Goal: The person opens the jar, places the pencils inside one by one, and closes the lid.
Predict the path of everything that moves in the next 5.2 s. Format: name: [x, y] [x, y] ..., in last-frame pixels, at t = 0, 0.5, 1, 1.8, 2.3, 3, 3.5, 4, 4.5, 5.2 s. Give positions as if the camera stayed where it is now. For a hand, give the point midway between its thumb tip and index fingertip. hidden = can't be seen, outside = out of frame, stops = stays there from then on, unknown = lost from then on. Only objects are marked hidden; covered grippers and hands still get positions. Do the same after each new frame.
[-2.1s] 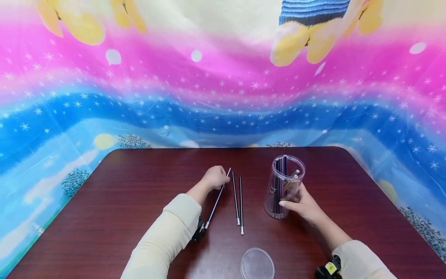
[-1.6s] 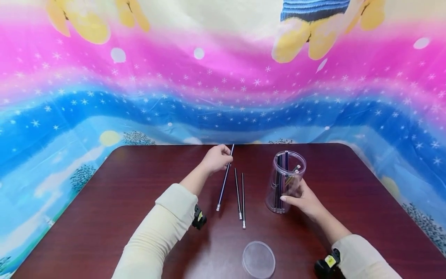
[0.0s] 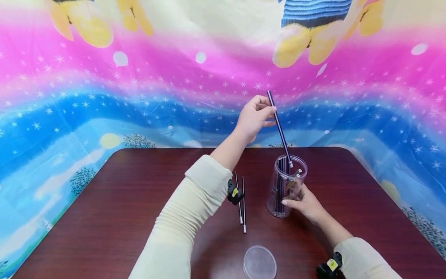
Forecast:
blue striped pencil: [279, 129] [295, 146] [295, 155] [292, 168] hidden hidden hidden hidden hidden hidden
black pencil with white eraser: [238, 198] [238, 198] [238, 198] [238, 198] [238, 198] [238, 198] [238, 198] [238, 198] [240, 192] [231, 189]
left hand: [278, 106] [296, 127] [298, 133] [300, 139] [294, 139] [268, 148] [246, 171] [237, 185] stops

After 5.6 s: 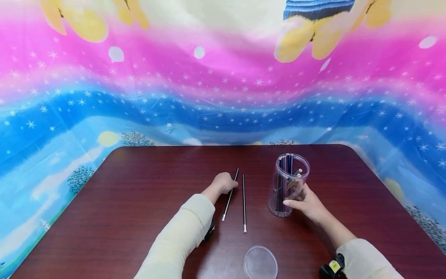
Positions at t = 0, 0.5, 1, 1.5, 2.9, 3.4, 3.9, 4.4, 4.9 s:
black pencil with white eraser: [231, 195] [229, 185] [237, 167] [250, 149] [283, 124] [292, 140] [294, 151] [293, 152] [292, 162]
left hand: [235, 187] [233, 174] [242, 154] [253, 133] [284, 109] [293, 125] [296, 127] [295, 125] [300, 130]

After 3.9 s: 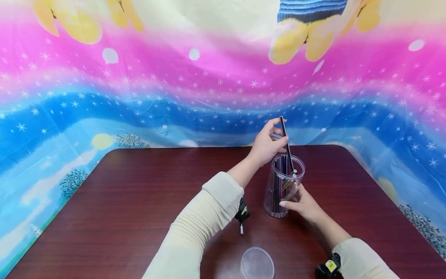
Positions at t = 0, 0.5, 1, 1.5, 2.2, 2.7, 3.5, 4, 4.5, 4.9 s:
black pencil with white eraser: [289, 152] [288, 153] [287, 163] hidden hidden hidden hidden hidden hidden hidden
black pencil with white eraser: [241, 227] [241, 227] [241, 227] [241, 227] [241, 227] [241, 227] [241, 227] [233, 204] [232, 203] [230, 199]
left hand: [291, 128] [290, 126] [295, 131] [294, 138] [273, 147] [250, 169] [243, 190] [240, 190] [239, 188] [238, 181]

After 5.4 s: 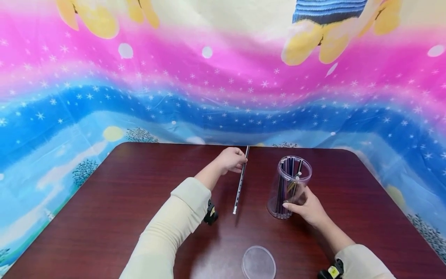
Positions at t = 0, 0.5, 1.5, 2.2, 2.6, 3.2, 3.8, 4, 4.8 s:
black pencil with white eraser: [241, 180] [250, 161] [282, 132] [291, 143] [295, 151] [289, 162] [284, 174] [284, 174] hidden
left hand: [249, 160] [257, 135] [282, 108] [296, 124] [307, 128] [307, 140] [299, 152] [298, 153] [281, 155]

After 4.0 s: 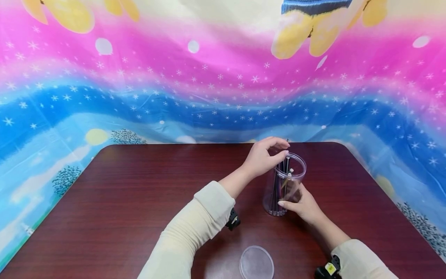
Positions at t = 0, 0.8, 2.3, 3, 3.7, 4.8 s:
round clear plastic lid: [256, 264] [256, 264] [256, 264] [256, 267] [258, 256] [268, 174]
left hand: [291, 149] [274, 152] [260, 253] [263, 273] [266, 260] [276, 175]

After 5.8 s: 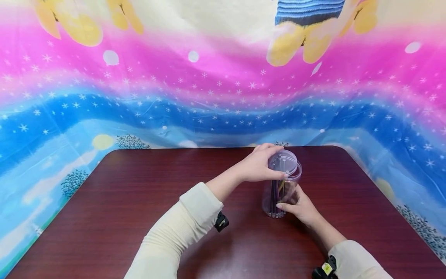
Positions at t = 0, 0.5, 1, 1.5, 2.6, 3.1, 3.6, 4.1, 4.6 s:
left hand: [289, 162] [295, 165] [295, 166] [295, 167] [302, 169] [302, 169] [303, 165] [301, 168] [300, 171]

